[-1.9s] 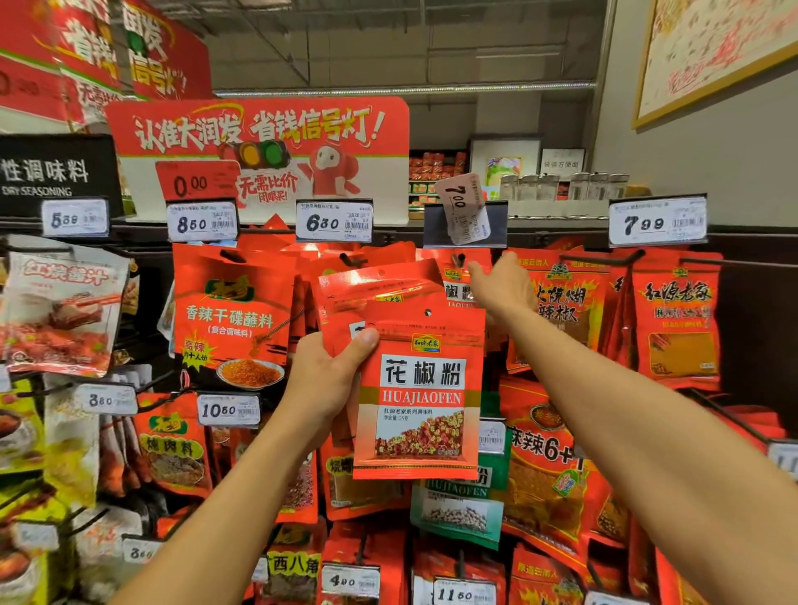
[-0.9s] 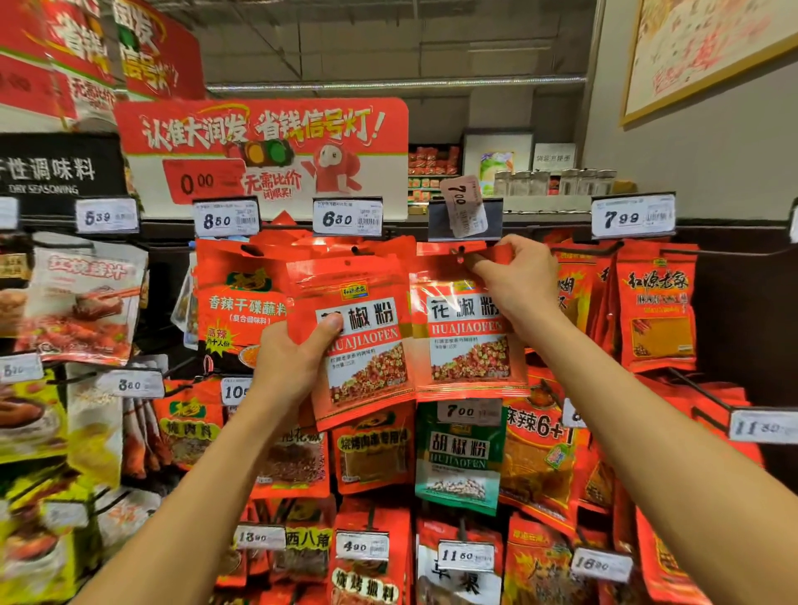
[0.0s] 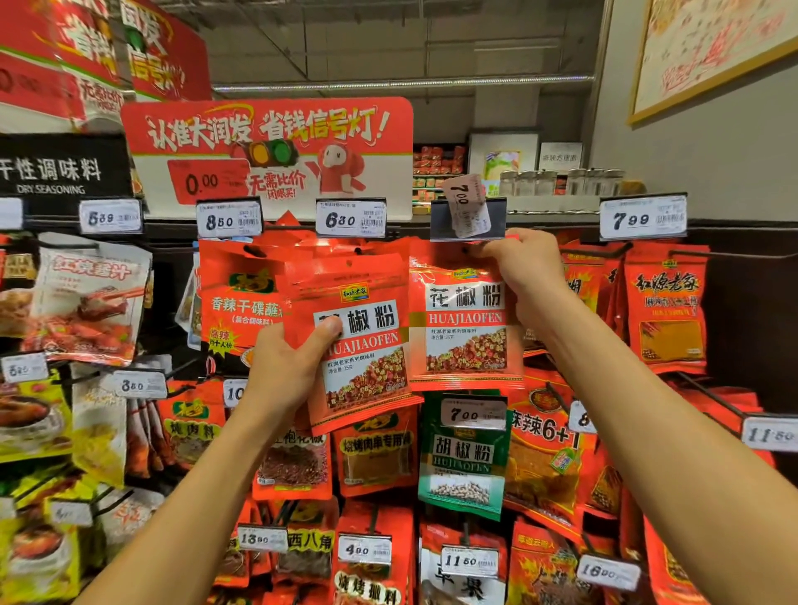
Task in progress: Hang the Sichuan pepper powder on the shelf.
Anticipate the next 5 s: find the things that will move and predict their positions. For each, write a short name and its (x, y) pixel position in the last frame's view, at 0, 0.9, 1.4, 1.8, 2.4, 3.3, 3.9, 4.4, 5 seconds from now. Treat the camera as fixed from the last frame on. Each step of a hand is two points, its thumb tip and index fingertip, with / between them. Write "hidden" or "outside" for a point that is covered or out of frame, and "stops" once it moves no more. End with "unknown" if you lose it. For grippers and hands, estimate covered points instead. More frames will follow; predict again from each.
red Sichuan pepper powder packet: (464, 314) (466, 311) (456, 294) (468, 292) hidden hidden hidden hidden hidden
red Sichuan pepper powder packet: (359, 342) (361, 336) (386, 330) (404, 337) (470, 323) (457, 312) (453, 296) (462, 250) hidden
red Sichuan pepper powder packet: hidden hidden hidden hidden (378, 353) (371, 345) (382, 360) (445, 338) (466, 311)
left hand: (335, 319)/(341, 325) (336, 311)/(346, 313) (362, 305)/(372, 302) (381, 312)/(391, 312) (378, 299)/(389, 326) (355, 296)/(362, 328) (368, 314)/(375, 350) (434, 296)/(434, 308) (435, 251)/(439, 269)
right hand: (470, 253)/(478, 256) (468, 247)/(480, 270) (462, 252)/(481, 262) (477, 263)/(481, 269) (483, 260)/(491, 263) (474, 255)/(487, 279) (466, 252)/(486, 262) (481, 261)/(464, 280) (481, 238)/(490, 268)

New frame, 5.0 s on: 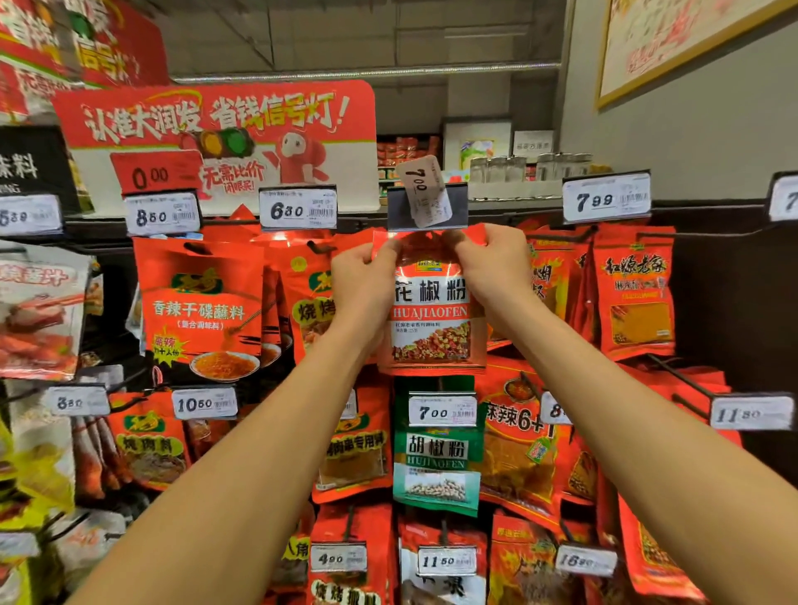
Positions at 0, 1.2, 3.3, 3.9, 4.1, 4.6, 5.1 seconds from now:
red Sichuan pepper powder packet: (430, 303) (428, 287) hidden hidden hidden hidden hidden
left hand: (394, 241)/(399, 260) (404, 266)/(398, 280) outside outside outside outside outside
right hand: (443, 225)/(454, 256) (474, 269)/(478, 284) outside outside outside outside outside

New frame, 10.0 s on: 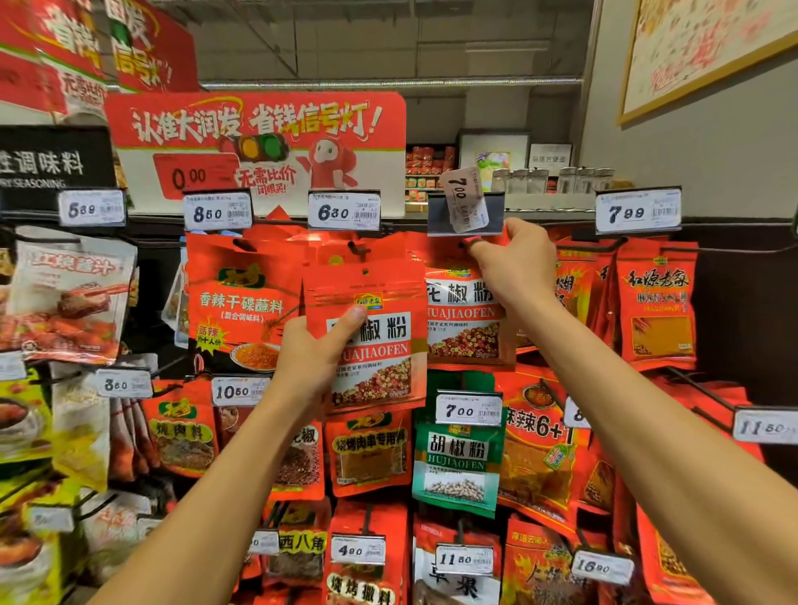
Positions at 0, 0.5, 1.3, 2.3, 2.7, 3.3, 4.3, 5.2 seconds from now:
red Sichuan pepper powder packet: (370, 341) (386, 341) (463, 317) (455, 303) (449, 292) (456, 285) stops
left hand: (367, 308)/(363, 318) (384, 308)/(385, 319) (453, 274)/(451, 286) (419, 269)/(418, 295) (421, 267)/(401, 283) (415, 311)/(428, 322) outside outside
right hand: (471, 239)/(477, 246) (462, 240)/(476, 260) (479, 251)/(481, 257) (475, 256)/(484, 283) (464, 255)/(473, 271) (528, 315)/(521, 323) outside outside

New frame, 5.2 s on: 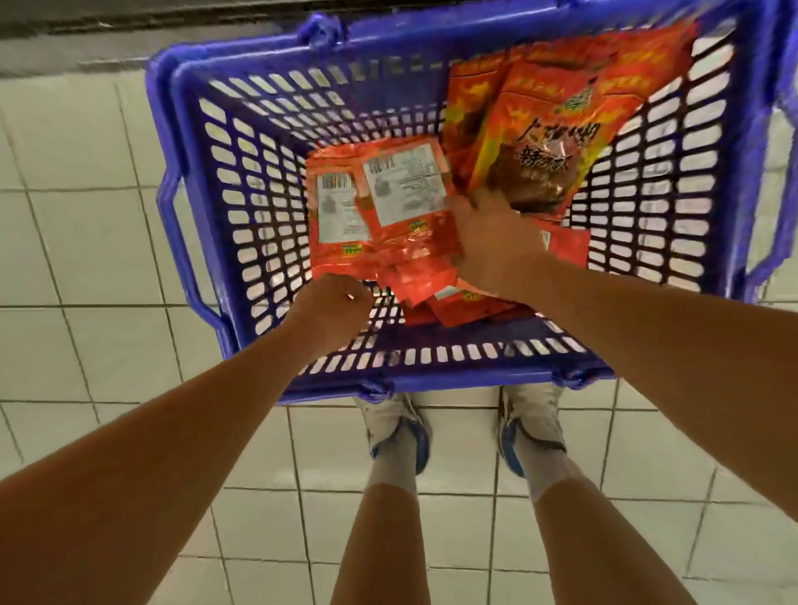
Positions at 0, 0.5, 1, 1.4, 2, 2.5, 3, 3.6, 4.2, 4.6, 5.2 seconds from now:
red Sichuan pepper powder packet: hidden (405, 170) (420, 192) (411, 216) (460, 228) hidden hidden hidden hidden hidden hidden
red Sichuan pepper powder packet: (407, 193) (397, 211) (349, 201) (319, 191) hidden hidden hidden hidden hidden hidden hidden
left hand: (362, 295)/(370, 314) (346, 286)/(353, 255) (329, 228)/(334, 243) (300, 221)/(311, 232) (334, 144)/(386, 169) unknown
right hand: (445, 257)/(451, 202) (441, 242)/(438, 231) (456, 259)/(450, 205) (445, 244)/(436, 227) (509, 140)/(562, 60) unknown

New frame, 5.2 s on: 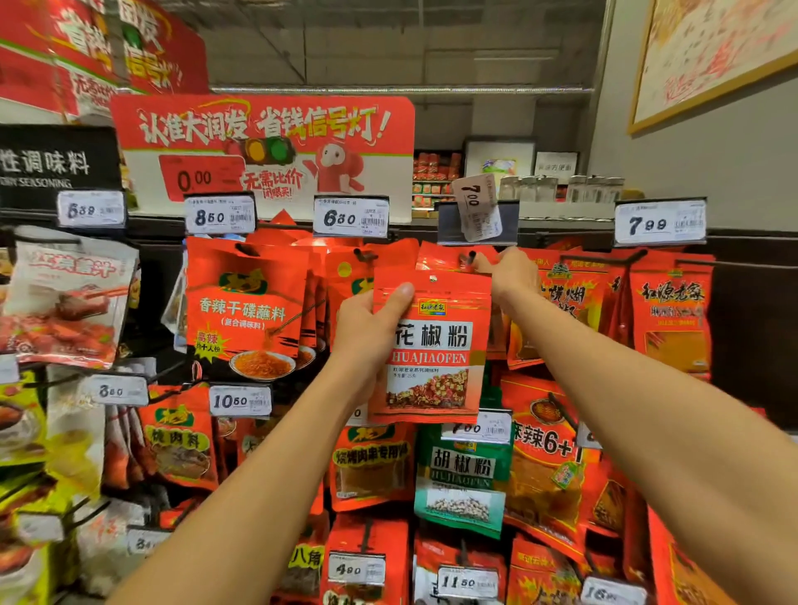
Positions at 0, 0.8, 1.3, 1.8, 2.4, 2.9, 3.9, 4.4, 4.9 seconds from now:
red Sichuan pepper powder packet: (430, 347) (465, 320) (467, 305) (467, 310) (461, 321) (459, 307) (467, 323) hidden hidden
left hand: (408, 287)/(415, 301) (449, 262)/(449, 274) (443, 262)/(448, 261) (445, 259)/(445, 259) (444, 263)/(439, 288) (443, 260)/(419, 277) (410, 571)/(426, 579) outside outside
right hand: (477, 253)/(494, 267) (495, 259)/(493, 280) (494, 245)/(496, 271) (491, 240)/(492, 269) (497, 265)/(506, 293) (482, 259)/(487, 283) (567, 603)/outside outside outside

